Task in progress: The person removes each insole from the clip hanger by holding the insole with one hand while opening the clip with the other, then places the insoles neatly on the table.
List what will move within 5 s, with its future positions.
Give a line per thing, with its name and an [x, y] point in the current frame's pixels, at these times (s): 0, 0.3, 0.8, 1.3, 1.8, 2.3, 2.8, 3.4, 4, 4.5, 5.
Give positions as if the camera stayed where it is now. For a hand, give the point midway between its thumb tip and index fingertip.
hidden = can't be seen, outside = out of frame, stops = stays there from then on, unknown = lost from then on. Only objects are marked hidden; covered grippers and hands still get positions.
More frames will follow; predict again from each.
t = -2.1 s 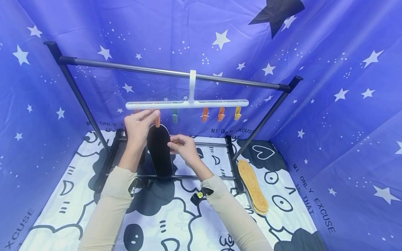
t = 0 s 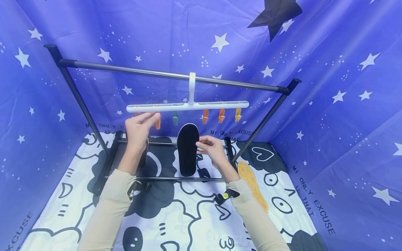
black insole: [188, 149] [194, 149] [206, 149] [218, 149] [224, 150] [229, 151] [238, 155] [247, 163] [252, 172] [254, 177] [253, 180]
right hand: [201, 143] [208, 143] [220, 143] [232, 144] [238, 142] [243, 142] [252, 145] [260, 152] [264, 160] [264, 166] [263, 169]

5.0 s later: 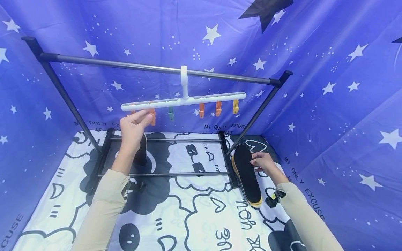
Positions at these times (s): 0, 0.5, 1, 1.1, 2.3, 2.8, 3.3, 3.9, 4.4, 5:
right hand: [257, 162] [255, 164] [254, 165] [254, 165] [253, 168] stops

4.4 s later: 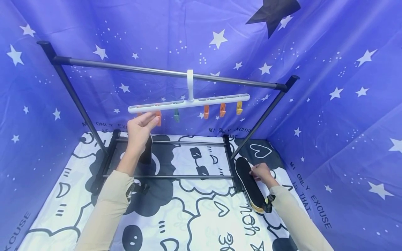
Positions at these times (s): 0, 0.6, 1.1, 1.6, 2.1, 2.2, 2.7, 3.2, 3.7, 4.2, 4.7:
left hand: [162, 115] [162, 115] [162, 115] [162, 115] [162, 115] [162, 115] [160, 115] [154, 119] [126, 115] [137, 113] [143, 117]
right hand: [257, 174] [256, 174] [256, 175] [256, 175] [258, 174] [257, 174] [258, 174] [257, 171] [243, 157] [211, 140] [186, 134]

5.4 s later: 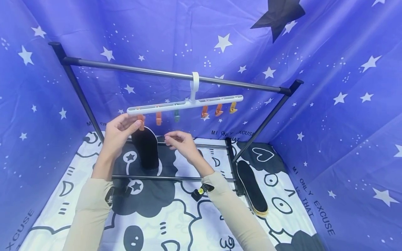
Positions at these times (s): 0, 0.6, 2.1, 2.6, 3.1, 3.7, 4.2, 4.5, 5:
right hand: [170, 138] [161, 141] [160, 147] stops

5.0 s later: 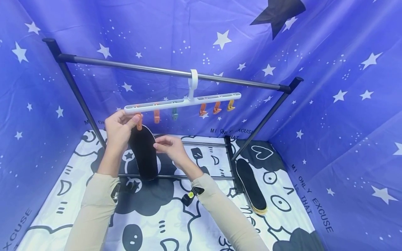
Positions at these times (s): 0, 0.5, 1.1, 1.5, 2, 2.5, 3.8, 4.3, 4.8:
black insole: [144, 152] [145, 152] [145, 152] [146, 152] [151, 152] [162, 153] [213, 150] [224, 149] [233, 148]
right hand: [158, 144] [159, 144] [159, 144] [160, 145] [166, 146] [177, 146] [226, 144] [239, 143] [247, 142]

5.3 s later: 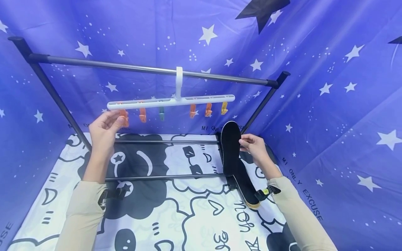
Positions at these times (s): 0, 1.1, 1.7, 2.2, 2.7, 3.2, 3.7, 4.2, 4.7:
black insole: [231, 149] [245, 161] [246, 171] [245, 174] [243, 176] [244, 179] stops
right hand: [244, 140] [257, 151] [255, 160] [255, 164] [253, 166] [253, 168] [254, 171] stops

